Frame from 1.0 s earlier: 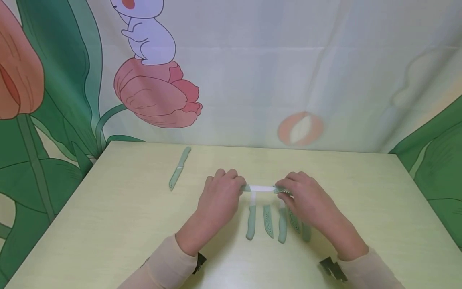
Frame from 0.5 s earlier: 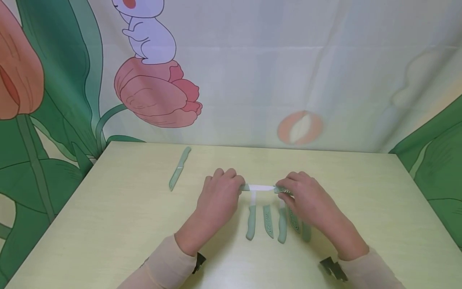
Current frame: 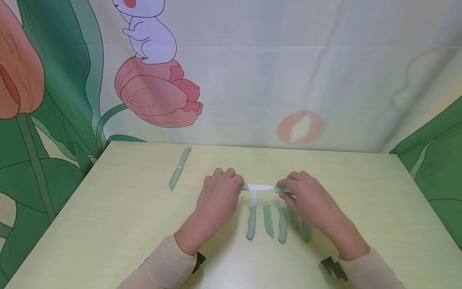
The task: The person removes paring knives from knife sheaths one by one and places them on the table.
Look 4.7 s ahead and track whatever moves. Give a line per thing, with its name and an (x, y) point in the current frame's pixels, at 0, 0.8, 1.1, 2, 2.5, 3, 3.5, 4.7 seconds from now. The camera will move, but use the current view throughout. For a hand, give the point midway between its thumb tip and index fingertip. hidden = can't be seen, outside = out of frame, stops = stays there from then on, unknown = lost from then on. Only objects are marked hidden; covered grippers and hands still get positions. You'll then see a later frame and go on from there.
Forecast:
green-handled paring knife: (246, 187) (244, 184) (242, 184) (230, 183) (225, 189) (225, 195) (227, 198) (228, 199)
green knife sheath: (287, 190) (287, 189) (287, 189) (272, 190) (256, 190) (242, 197) (236, 203) hidden
left hand: (233, 184) (231, 182) (230, 182) (219, 184) (217, 189) (217, 193) (218, 196) (221, 197)
right hand: (270, 187) (272, 185) (271, 185) (256, 180) (244, 182) (233, 190) (231, 198) (233, 201)

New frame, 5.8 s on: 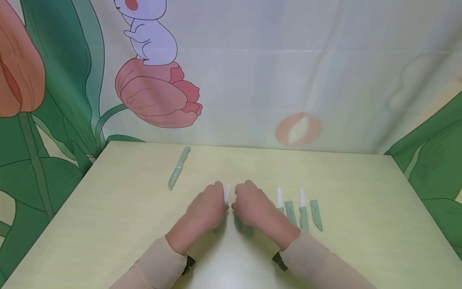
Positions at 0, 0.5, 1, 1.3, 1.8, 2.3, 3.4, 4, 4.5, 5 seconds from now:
green-handled paring knife: (180, 164) (180, 164) (180, 164) (180, 164) (180, 164) (180, 164) hidden (187, 170) (194, 172) (197, 175)
green knife sheath: (174, 178) (174, 178) (174, 178) (174, 178) hidden hidden hidden (188, 183) (199, 187) (203, 188)
left hand: (218, 194) (216, 187) (208, 176) (203, 170) (192, 159) (187, 154) (186, 152) (188, 154) (190, 159) (192, 161)
right hand: (233, 198) (237, 189) (245, 188) (248, 189) (246, 191) (238, 188) (226, 182) (219, 182) (211, 189) (208, 192)

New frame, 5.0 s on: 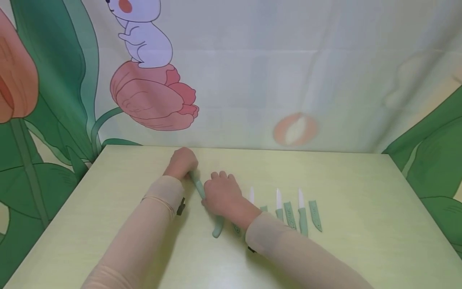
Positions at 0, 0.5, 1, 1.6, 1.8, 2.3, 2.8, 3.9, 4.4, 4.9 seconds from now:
green-handled paring knife: (195, 177) (197, 176) (201, 175) (216, 175) (223, 178) (233, 182) (241, 187) (258, 183) stops
green knife sheath: (201, 190) (202, 189) (210, 186) (224, 182) (230, 184) (242, 184) (252, 186) (270, 186) stops
left hand: (190, 163) (188, 161) (189, 159) (194, 154) (196, 153) (203, 157) (211, 162) (224, 179) (228, 182) (229, 180)
right hand: (206, 194) (208, 190) (216, 187) (228, 185) (233, 185) (243, 186) (251, 186) (268, 183) (267, 184) (265, 186)

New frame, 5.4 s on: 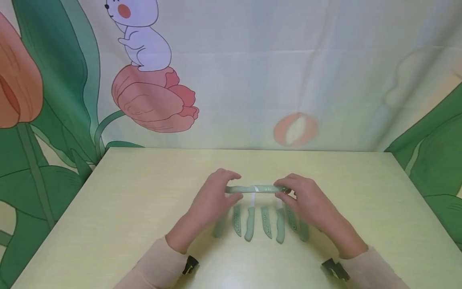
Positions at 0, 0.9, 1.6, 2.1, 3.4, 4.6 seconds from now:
green knife sheath: (271, 189) (270, 190) (270, 194) stops
left hand: (235, 182) (239, 187) (240, 189) stops
right hand: (265, 187) (264, 188) (261, 187) (256, 192) stops

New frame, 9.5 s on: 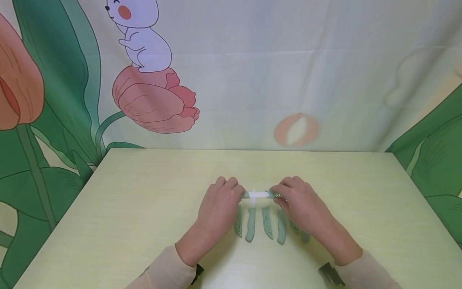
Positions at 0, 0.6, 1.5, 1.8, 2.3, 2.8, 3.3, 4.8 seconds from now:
green-handled paring knife: (246, 195) (245, 195) (240, 191) (239, 190) (234, 188) (222, 184) (208, 185) (197, 202)
green knife sheath: (279, 195) (279, 195) (282, 193) (283, 193) (280, 190) (270, 187) (250, 187) (207, 203)
left hand: (233, 191) (232, 191) (227, 188) (226, 187) (223, 186) (213, 185) (203, 185) (190, 197)
right hand: (264, 192) (266, 191) (268, 189) (269, 188) (268, 187) (258, 183) (241, 182) (206, 196)

